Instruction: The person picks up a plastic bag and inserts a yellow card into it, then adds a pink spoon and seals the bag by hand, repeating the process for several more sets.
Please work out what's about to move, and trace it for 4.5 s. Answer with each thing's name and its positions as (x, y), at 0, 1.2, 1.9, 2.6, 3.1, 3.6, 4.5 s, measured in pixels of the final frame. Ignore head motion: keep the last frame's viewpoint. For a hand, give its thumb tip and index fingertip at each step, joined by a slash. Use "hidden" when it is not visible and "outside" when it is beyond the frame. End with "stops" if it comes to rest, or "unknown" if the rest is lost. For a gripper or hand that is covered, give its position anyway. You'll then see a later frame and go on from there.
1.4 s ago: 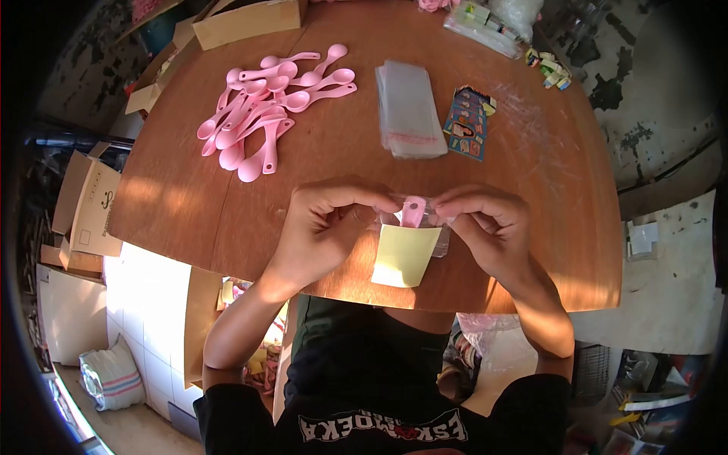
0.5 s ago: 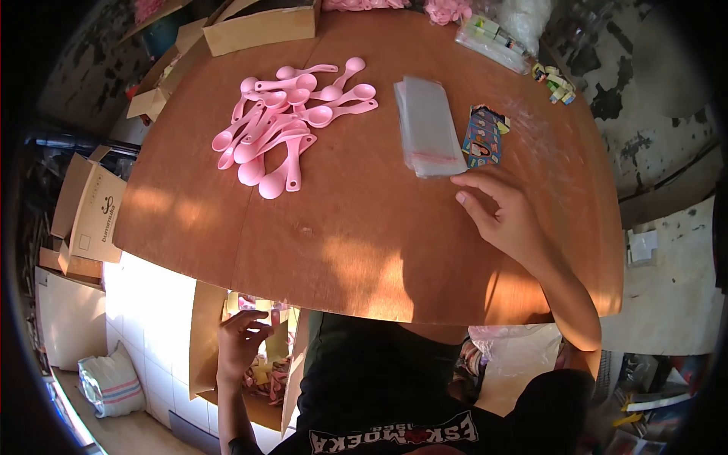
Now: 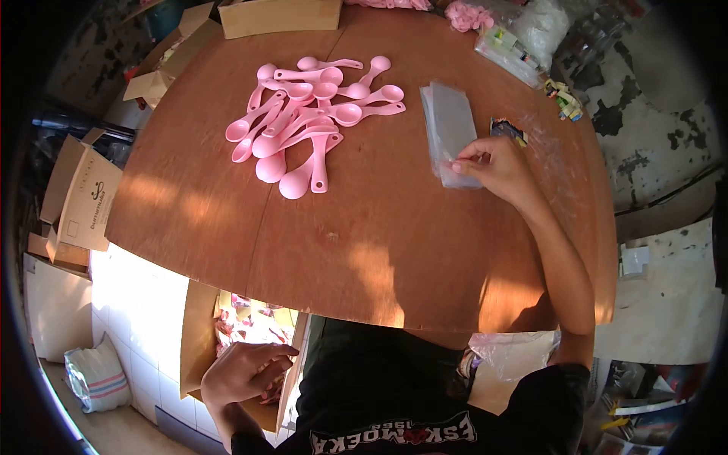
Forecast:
clear plastic bag: (453, 132) (456, 130) (475, 107) (434, 274) (428, 259) (492, 267) (451, 319)
yellow-backed printed card: (506, 165) (506, 165) (506, 165) (508, 164) (483, 294) (560, 286) (453, 313)
left hand: (287, 365)/(293, 355) (435, 173)/(454, 150) (437, 188)/(456, 167) (420, 282)/(423, 268) (423, 247)/(425, 231) (477, 267)/(479, 254) (453, 313)/(456, 298)
right hand: (459, 166)/(463, 161) (471, 157)/(470, 158) (524, 144)/(525, 143) (504, 208)/(510, 176) (477, 351)/(486, 324) (593, 302)/(606, 297) (496, 307)/(492, 295)

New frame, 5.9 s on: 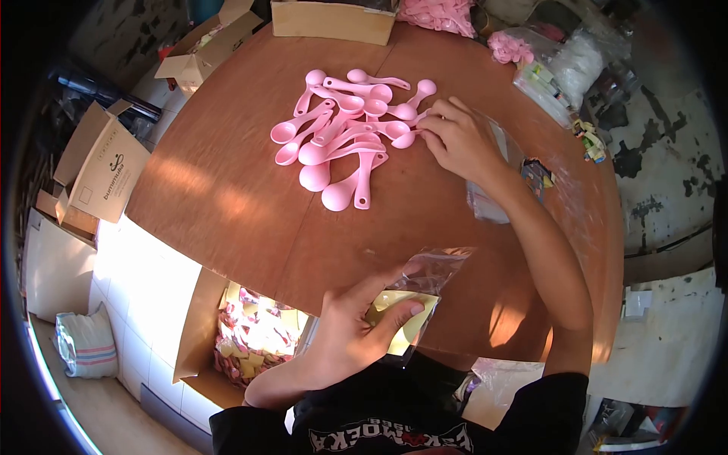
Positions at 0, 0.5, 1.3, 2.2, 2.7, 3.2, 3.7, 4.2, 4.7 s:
clear plastic bag: (414, 298) (441, 306) (513, 315) (587, 304) (594, 273) (543, 340) (541, 351) (548, 354) (557, 301)
yellow-backed printed card: (400, 318) (424, 324) (485, 334) (564, 309) (575, 283) (515, 364) (526, 366) (527, 366) (534, 310)
pink plastic spoon: (416, 133) (527, 174) (569, 297) (602, 300) (580, 268) hidden hidden hidden hidden
left hand: (417, 308)/(411, 267) (447, 309)/(441, 269) (506, 333)/(516, 288) (520, 345)/(528, 283) (540, 318)/(551, 268) (542, 319)/(546, 308) (534, 347)/(549, 330) (538, 342)/(545, 324) (539, 303)/(544, 287)
right hand: (428, 135)/(426, 127) (542, 191)/(529, 173) (584, 300)/(596, 271) (618, 299)/(633, 286) (610, 265)/(617, 244) (568, 335)/(581, 329) (563, 336)/(571, 333) (670, 274)/(662, 273) (568, 313)/(572, 269)

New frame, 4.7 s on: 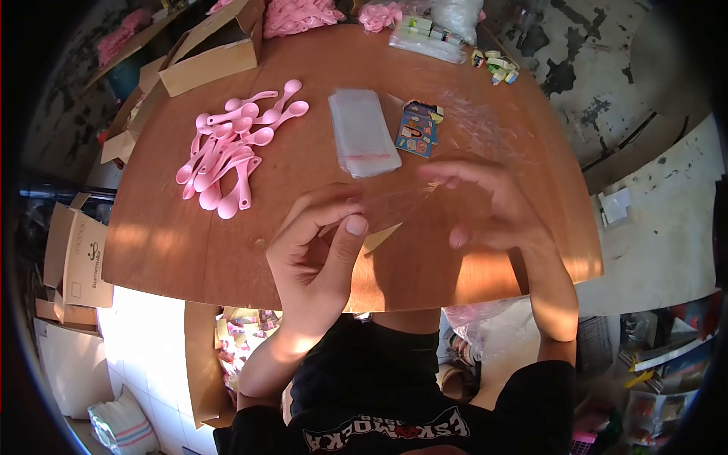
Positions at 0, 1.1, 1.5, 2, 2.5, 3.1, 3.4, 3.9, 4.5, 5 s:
clear plastic bag: (389, 216) (351, 224) (350, 241) (350, 258) (341, 258) hidden hidden hidden hidden hidden
yellow-backed printed card: (381, 237) (352, 247) (351, 255) (350, 262) (340, 261) hidden hidden hidden hidden hidden
clear plastic bag: (364, 132) (364, 132) (364, 132) (364, 132) (364, 132) (360, 130) (360, 126) (340, 260) (327, 268) (343, 230)
yellow-backed printed card: (415, 131) (415, 131) (415, 131) (415, 131) (415, 131) (415, 131) (415, 131) (415, 131) (415, 164) (423, 310)
left hand: (360, 225)/(362, 206) (342, 224)/(341, 201) (321, 218)/(331, 201) (310, 225)/(330, 216) (316, 248)/(321, 225) (252, 352)/(240, 332) (289, 375)/(295, 359) (341, 289)/(345, 285) (313, 269)/(315, 256) (322, 230)/(326, 220)
right hand: (440, 228)/(426, 180) (378, 209)/(370, 193) (380, 209)/(371, 193) (386, 216)/(377, 211) (376, 238)/(366, 224) (382, 162)/(379, 150) (363, 145)/(368, 140) (362, 294)/(365, 285) (410, 206)/(416, 167) (438, 305)/(430, 294)

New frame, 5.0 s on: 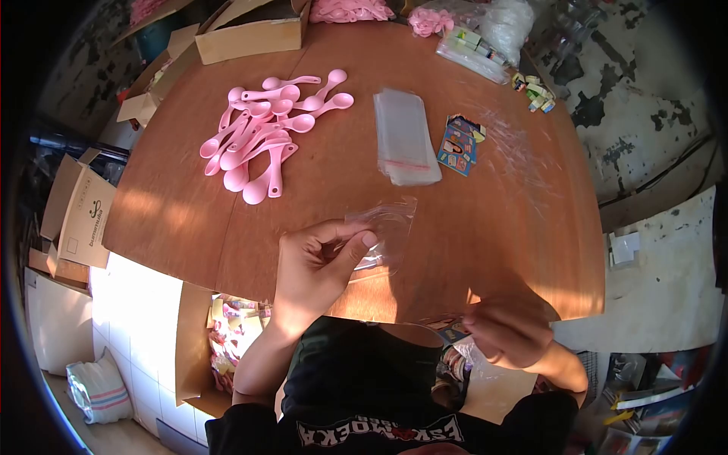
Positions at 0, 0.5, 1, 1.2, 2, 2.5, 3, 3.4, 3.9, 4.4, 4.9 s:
clear plastic bag: (378, 237) (367, 262) (373, 272) (375, 290) (318, 266) (346, 257) (397, 264) (405, 264) (411, 265) (408, 294) (414, 308)
yellow-backed printed card: (453, 331) (403, 241) (379, 284) (381, 295) (318, 297) (341, 284) (391, 290) (397, 298) (404, 304) (400, 326) (397, 343)
pink plastic spoon: (328, 106) (328, 106) (328, 106) (328, 106) (325, 111) (437, 148) (436, 188) (423, 213) (413, 244) (407, 272) (416, 290)
left hand: (367, 238)/(372, 227) (375, 263)/(380, 250) (388, 271)/(394, 256) (398, 281)/(400, 254) (335, 287)/(324, 244) (355, 271)/(345, 230) (398, 276)/(383, 232) (408, 275)/(396, 231) (411, 280)/(396, 229) (401, 269)/(400, 238) (413, 287)/(411, 269)
right hand: (468, 328)/(467, 318) (452, 231)/(452, 213) (415, 277)/(407, 257) (412, 289)/(396, 275) (328, 112)/(321, 98) (421, 160)/(421, 132) (439, 205)/(458, 134) (429, 227)/(436, 162) (434, 226)/(432, 200) (426, 258)/(411, 241) (435, 273)/(435, 256)

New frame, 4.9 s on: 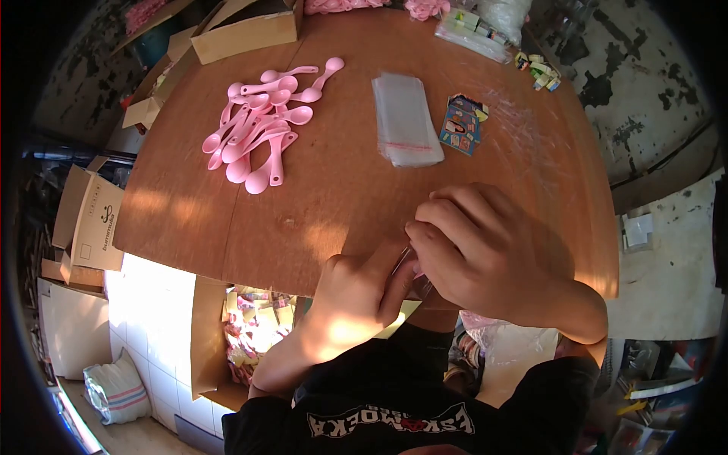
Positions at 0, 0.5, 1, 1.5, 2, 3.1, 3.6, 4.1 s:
clear plastic bag: (407, 287) (411, 279) (406, 248) (411, 213) (397, 228) (397, 259) (401, 269) (398, 270)
yellow-backed printed card: (391, 324) (395, 329) (397, 295) (395, 286) (392, 278) (394, 282) stops
pink plastic spoon: (416, 271) (409, 279) (406, 251) (383, 218) (374, 242) (382, 241) stops
left hand: (412, 268)/(409, 249) (393, 269)/(394, 232) (393, 243)/(386, 201) (415, 267)/(376, 171) (402, 256)/(394, 203) (366, 226)/(381, 207) (364, 230)/(384, 214) (362, 236)/(382, 234)
right hand: (432, 252)/(431, 233) (600, 138)/(597, 124) (452, 224)/(439, 196) (452, 200)/(448, 190) (417, 224)/(403, 211) (428, 229)/(424, 214) (436, 230)/(425, 216) (434, 231)/(428, 228)

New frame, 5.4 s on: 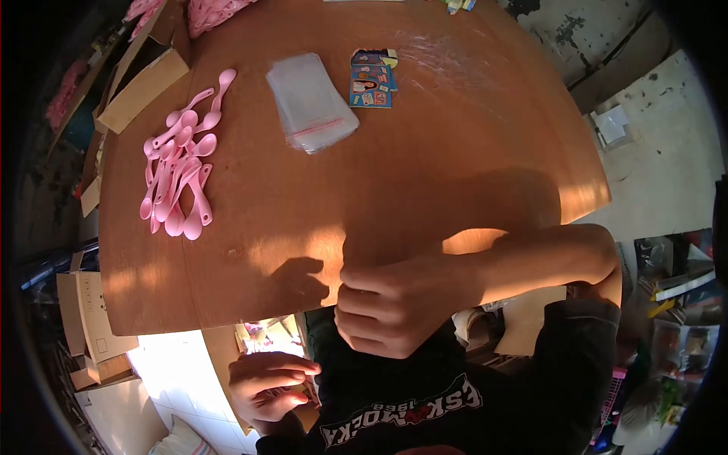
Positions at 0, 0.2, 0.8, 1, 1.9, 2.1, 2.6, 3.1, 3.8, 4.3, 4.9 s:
clear plastic bag: (312, 102) (312, 102) (312, 102) (312, 102) (303, 94) (304, 97) (307, 95) (297, 86) (298, 110) (286, 236) (279, 203)
yellow-backed printed card: (370, 83) (370, 83) (370, 83) (370, 83) (370, 83) (370, 83) (370, 83) (370, 83) (370, 83) (368, 85) (430, 268)
left hand: (311, 399)/(302, 375) (337, 319)/(333, 309) (401, 342)/(404, 319) (269, 280)/(266, 262) (308, 174)/(299, 148) (307, 173)/(302, 146) (289, 130)/(278, 111) (298, 149)/(295, 136) (292, 156)/(288, 114) (270, 256)/(264, 253) (271, 206)/(262, 180)
right hand: (359, 311)/(363, 308) (331, 350)/(334, 348) (352, 377)/(340, 377) (293, 244)/(275, 255) (307, 93)/(312, 94) (313, 112)/(316, 113) (314, 114)/(317, 119) (312, 77)/(319, 77) (340, 126)/(341, 123) (373, 131)/(373, 100) (444, 266)/(436, 265)

